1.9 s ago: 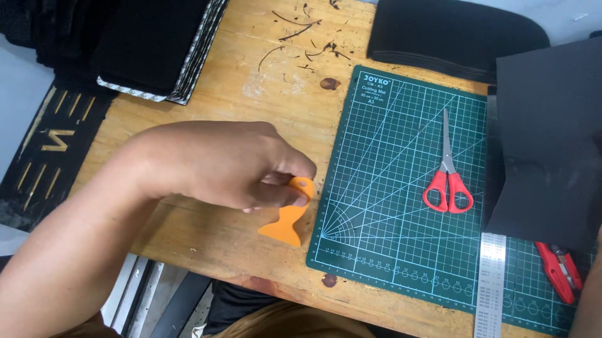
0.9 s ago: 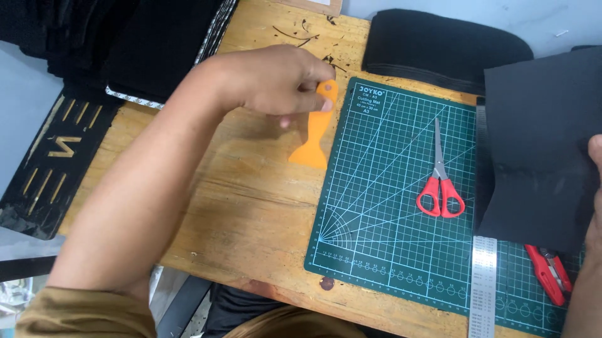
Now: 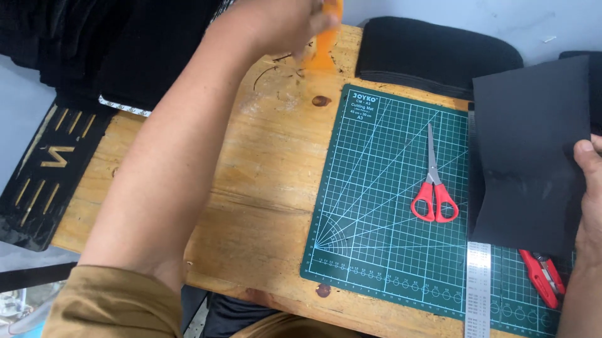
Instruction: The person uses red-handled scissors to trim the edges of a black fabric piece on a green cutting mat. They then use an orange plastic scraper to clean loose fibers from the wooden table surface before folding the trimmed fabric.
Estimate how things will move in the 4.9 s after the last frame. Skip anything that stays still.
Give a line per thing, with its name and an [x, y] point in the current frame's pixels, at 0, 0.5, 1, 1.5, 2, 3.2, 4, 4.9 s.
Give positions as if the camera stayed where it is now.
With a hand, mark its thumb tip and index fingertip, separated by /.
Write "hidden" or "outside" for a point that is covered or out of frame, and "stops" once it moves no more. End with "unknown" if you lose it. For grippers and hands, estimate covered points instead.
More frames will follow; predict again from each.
orange plastic scraper: [325, 39] [248, 67] [311, 20] [254, 29] [266, 24] hidden [352, 26] [369, 10]
loose black fabric trimmings: [287, 70] [306, 53] [330, 52] [311, 52] [325, 48] [346, 36] [354, 20] [368, 14]
left hand: [333, 21]/[321, 34] [234, 18]/[237, 54] outside/[296, 2] [233, 10]/[232, 5] [247, 4]/outside [330, 87]/[339, 81] [314, 52]/[339, 45] [363, 10]/[349, 18]
right hand: [578, 147]/[579, 136] [577, 148]/[583, 139] [576, 145]/[580, 136] [570, 146]/[573, 137] [571, 145]/[576, 136] [573, 146]/[578, 141] [570, 146]/[575, 141] [565, 146]/[566, 139]

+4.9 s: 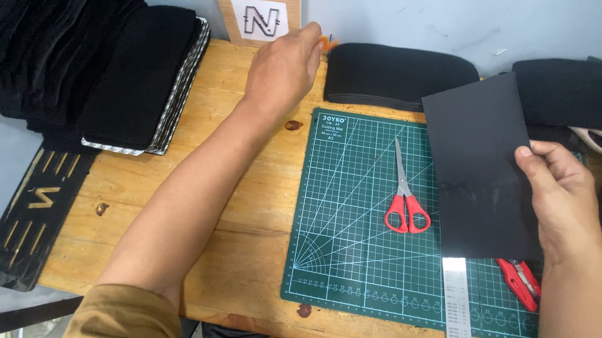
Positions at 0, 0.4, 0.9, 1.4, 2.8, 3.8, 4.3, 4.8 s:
orange plastic scraper: [322, 44] [323, 59] [287, 98] [251, 137] stops
black rectangular fabric piece: [483, 169] [484, 170] [485, 166] [463, 165] [337, 206] [433, 200] [334, 193] [337, 199]
loose black fabric trimmings: [330, 43] [331, 49] [299, 56] stops
left hand: [318, 44]/[306, 51] [305, 60]/[302, 61] [286, 79]/[287, 98] [247, 175]/[230, 165] [281, 214]/[314, 201] [319, 213]/[321, 210] [304, 213]/[291, 222] [353, 224]/[363, 177]
right hand: [521, 152]/[522, 146] [522, 153]/[523, 146] [528, 152]/[530, 144] [509, 158]/[510, 146] [334, 311]/[328, 289] [583, 187]/[595, 167] [373, 231]/[369, 203] [331, 308]/[329, 260]

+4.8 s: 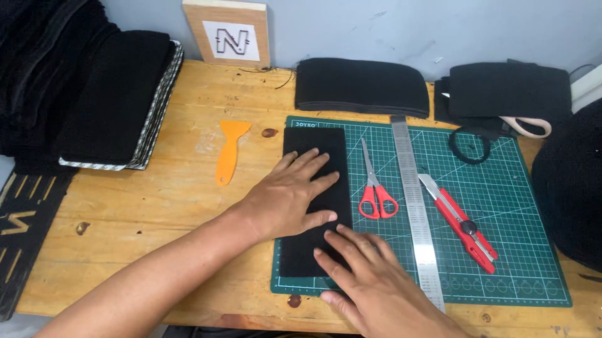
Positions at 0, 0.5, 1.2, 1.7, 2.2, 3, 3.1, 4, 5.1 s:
black rectangular fabric piece: [315, 199] [315, 199] [315, 199] [315, 199] [315, 199] [324, 198] [333, 192] [327, 205] [341, 234]
left hand: [334, 217]/[338, 175] [334, 220]/[342, 178] [334, 221]/[339, 171] [335, 219]/[339, 170] [336, 218]/[339, 169] [343, 219]/[342, 160] [341, 200]/[323, 133] [319, 173]/[320, 162] [319, 171]/[324, 162]
right hand: [322, 296]/[316, 253] [365, 223]/[363, 194] [353, 198]/[346, 172] [353, 206]/[357, 171] [355, 201]/[357, 174] [355, 188]/[360, 159] [369, 180]/[376, 157] [377, 185]/[376, 171] [379, 186]/[383, 171]

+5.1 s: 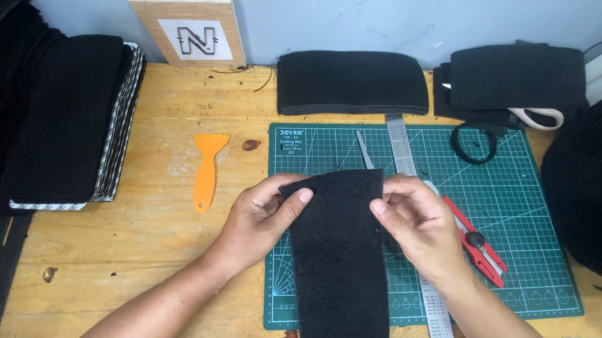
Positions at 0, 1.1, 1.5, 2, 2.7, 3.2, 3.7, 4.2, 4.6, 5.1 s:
black rectangular fabric piece: [338, 258] [335, 263] [334, 263] [333, 264] [325, 259] [323, 251] [345, 227] [338, 223] [330, 215] [330, 215]
left hand: [308, 197]/[314, 185] [303, 203]/[322, 190] [300, 203]/[322, 192] [297, 203]/[320, 195] [300, 187]/[306, 175] [294, 181]/[300, 168] [288, 179]/[309, 182] [298, 185]/[299, 174] [290, 179]/[289, 171] [290, 180]/[288, 169]
right hand: [376, 209]/[380, 192] [382, 210]/[382, 208] [381, 209]/[381, 209] [379, 214]/[379, 215] [378, 213]/[373, 194] [372, 215]/[365, 194] [387, 187]/[389, 182] [389, 196]/[384, 173] [382, 203]/[376, 184] [379, 209]/[377, 185]

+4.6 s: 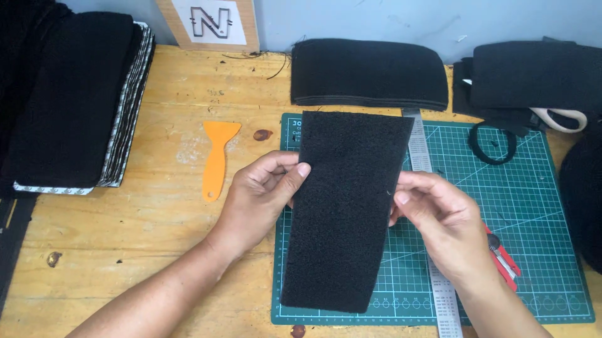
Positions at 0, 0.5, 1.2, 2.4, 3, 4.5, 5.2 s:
black rectangular fabric piece: [342, 210] [343, 210] [347, 210] [345, 208] [338, 199] [325, 204] [325, 204]
left hand: [304, 173]/[302, 163] [303, 173]/[301, 161] [306, 175]/[306, 161] [304, 174]/[303, 161] [296, 166]/[295, 152] [332, 239]/[334, 181] [332, 238]/[333, 181]
right hand: [400, 201]/[393, 181] [395, 207]/[395, 182] [396, 199]/[395, 179] [421, 190]/[406, 168] [395, 197]/[390, 167] [359, 222]/[351, 200] [405, 204]/[388, 217]

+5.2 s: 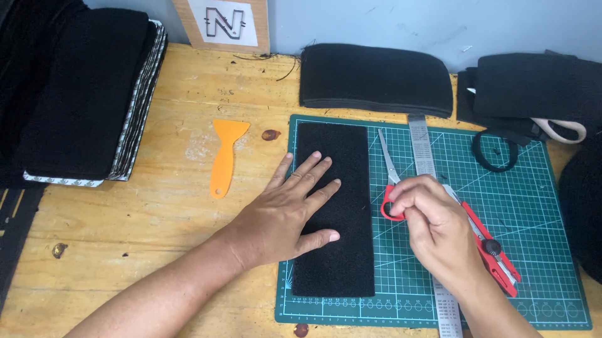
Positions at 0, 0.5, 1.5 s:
left hand: [337, 237]/[340, 182] [336, 234]/[338, 179] [315, 184]/[315, 155]
right hand: [410, 206]/[393, 218] [396, 196]/[390, 188] [387, 203]/[385, 193]

